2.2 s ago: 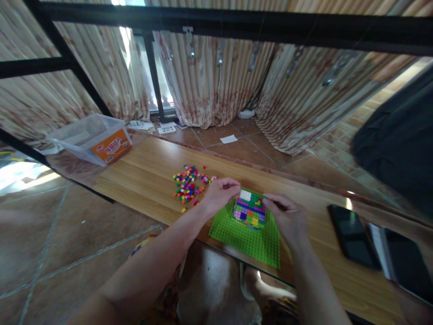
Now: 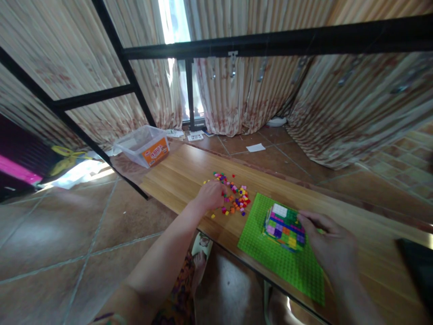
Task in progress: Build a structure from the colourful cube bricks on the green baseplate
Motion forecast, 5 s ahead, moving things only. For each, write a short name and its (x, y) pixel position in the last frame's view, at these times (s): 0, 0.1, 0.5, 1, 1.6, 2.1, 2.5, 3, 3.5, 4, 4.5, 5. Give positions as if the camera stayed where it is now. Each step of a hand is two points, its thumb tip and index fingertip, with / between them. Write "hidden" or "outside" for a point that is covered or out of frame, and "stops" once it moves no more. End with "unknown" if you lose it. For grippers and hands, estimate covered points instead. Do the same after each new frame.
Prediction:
small green cube brick: hidden hidden hidden (286, 210) (293, 213) (305, 213) (298, 214) (299, 214) (298, 214) hidden hidden hidden
left hand: (221, 199)/(227, 199) (222, 199)/(228, 200) (227, 192)/(231, 193) (283, 213)/(290, 213) (291, 217)/(297, 205) (273, 202)/(277, 191) (274, 204)/(278, 197) (275, 205)/(279, 198) (275, 205)/(279, 198) (273, 204)/(278, 200) (274, 206)/(281, 206) (276, 211)/(283, 209)
right hand: (300, 216)/(299, 215) (299, 216)/(298, 215) (306, 215)/(304, 214) (293, 217)/(289, 210) (298, 219)/(291, 213) (308, 216)/(303, 211) (301, 216)/(296, 209) (301, 215)/(295, 203) (301, 214)/(296, 212) (296, 212)/(293, 213) (313, 208)/(298, 212) (306, 206)/(293, 210)

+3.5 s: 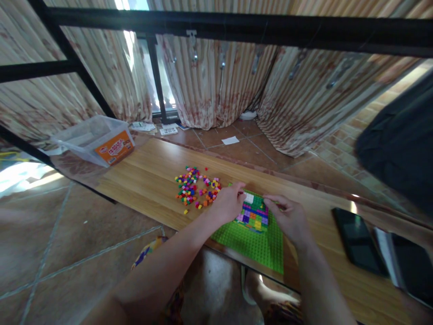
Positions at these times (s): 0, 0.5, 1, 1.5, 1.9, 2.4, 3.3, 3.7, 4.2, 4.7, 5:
small green cube brick: hidden hidden hidden hidden hidden hidden (244, 189) (261, 194) (267, 201) (263, 203) (263, 202)
left hand: (243, 195)/(247, 188) (242, 194)/(246, 189) (242, 196)/(249, 195) (244, 200)/(251, 198) (210, 181)/(216, 181) (207, 185)/(212, 184) (244, 191)/(246, 188) (259, 196)/(265, 189) (244, 191)/(248, 186) (246, 193)/(252, 194) (247, 194)/(252, 194)
right hand: (265, 200)/(261, 199) (261, 199)/(259, 199) (274, 194)/(263, 198) (268, 192)/(259, 197) (271, 194)/(265, 197) (266, 194)/(261, 196) (259, 194)/(255, 191) (264, 197)/(264, 193) (269, 202)/(266, 202) (263, 204)/(264, 203) (262, 203)/(265, 199)

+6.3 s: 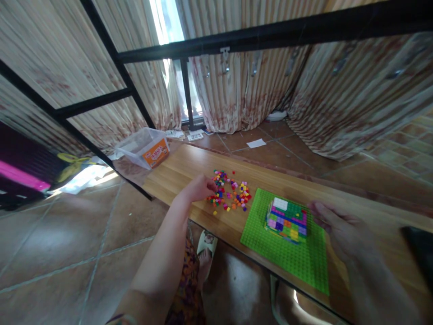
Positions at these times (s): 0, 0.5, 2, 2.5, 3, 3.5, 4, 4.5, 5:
left hand: (214, 194)/(217, 195) (213, 204)/(218, 205) (300, 204)/(292, 214) (274, 197)/(275, 196) (279, 202)/(281, 201) (280, 202)/(282, 204) (277, 200)/(280, 201) (273, 194)/(277, 201) (281, 199)/(282, 206)
right hand: (314, 205)/(314, 204) (312, 205)/(313, 205) (296, 212)/(292, 208) (300, 216)/(299, 213) (298, 214)/(300, 212) (302, 214)/(297, 215) (309, 213)/(305, 211) (312, 206)/(305, 208) (297, 204)/(291, 205)

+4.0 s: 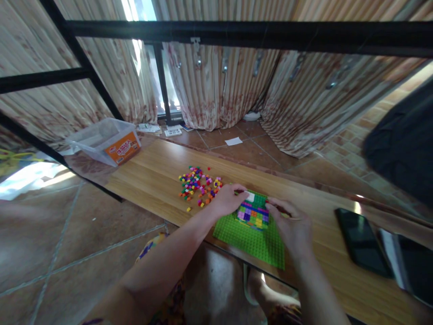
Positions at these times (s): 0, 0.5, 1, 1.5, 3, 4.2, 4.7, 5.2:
small red cube brick: hidden hidden hidden hidden (224, 192) (257, 191) (278, 198) (267, 201)
left hand: (246, 194)/(249, 195) (243, 189)/(246, 195) (249, 193)/(251, 199) (248, 192)/(249, 196) (224, 194)/(225, 196) (255, 194)/(255, 190) (248, 185)/(252, 184) (251, 190)/(256, 190)
right hand: (271, 204)/(268, 202) (274, 198)/(269, 200) (262, 197)/(258, 198) (262, 199)/(260, 199) (268, 197)/(263, 198) (263, 196)/(258, 192) (279, 199)/(277, 199) (270, 201)/(266, 202)

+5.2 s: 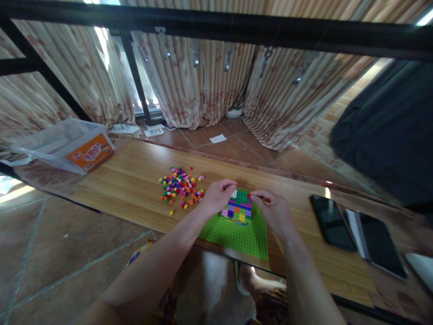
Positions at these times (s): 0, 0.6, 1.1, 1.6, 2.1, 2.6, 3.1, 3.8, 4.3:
small red cube brick: hidden hidden hidden hidden hidden (229, 191) (242, 194) (251, 200) (250, 200)
left hand: (233, 187)/(239, 186) (235, 191)/(240, 189) (236, 191)/(240, 189) (192, 182)/(198, 183) (200, 195)/(201, 197) (227, 193)/(227, 193) (239, 196)/(239, 197) (200, 186)/(203, 189) (231, 192)/(236, 189)
right hand: (252, 195)/(249, 197) (251, 195)/(248, 197) (251, 197)/(247, 197) (265, 192)/(261, 192) (257, 193)/(255, 193) (236, 196)/(236, 191) (245, 196)/(243, 195) (252, 200)/(249, 201) (252, 200)/(249, 202)

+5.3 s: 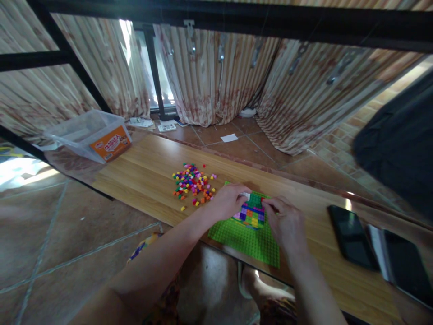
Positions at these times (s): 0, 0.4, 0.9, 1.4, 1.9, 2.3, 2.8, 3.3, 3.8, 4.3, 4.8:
small red cube brick: hidden hidden hidden hidden (240, 196) (245, 198) (198, 166) (175, 158) (180, 158) hidden hidden
small red cube brick: (204, 165) (204, 165) (204, 165) (204, 165) (204, 165) (204, 165) (204, 165) (204, 165) (232, 179) (273, 200) (265, 202)
left hand: (246, 198)/(253, 197) (234, 187)/(241, 183) (194, 189)/(200, 190) (201, 190)/(204, 192) (237, 199)/(239, 201) (242, 201)/(245, 204) (201, 168)/(199, 170) (178, 161)/(176, 160) (183, 161)/(185, 163) (229, 187)/(231, 190) (237, 188)/(239, 191)
right hand: (265, 202)/(260, 205) (278, 200)/(274, 200) (249, 217)/(260, 189) (246, 221)/(253, 192) (250, 202)/(250, 194) (247, 200)/(244, 200) (231, 195)/(229, 198) (214, 178)/(214, 184) (209, 159)/(207, 162) (274, 201)/(272, 199) (266, 202)/(269, 194)

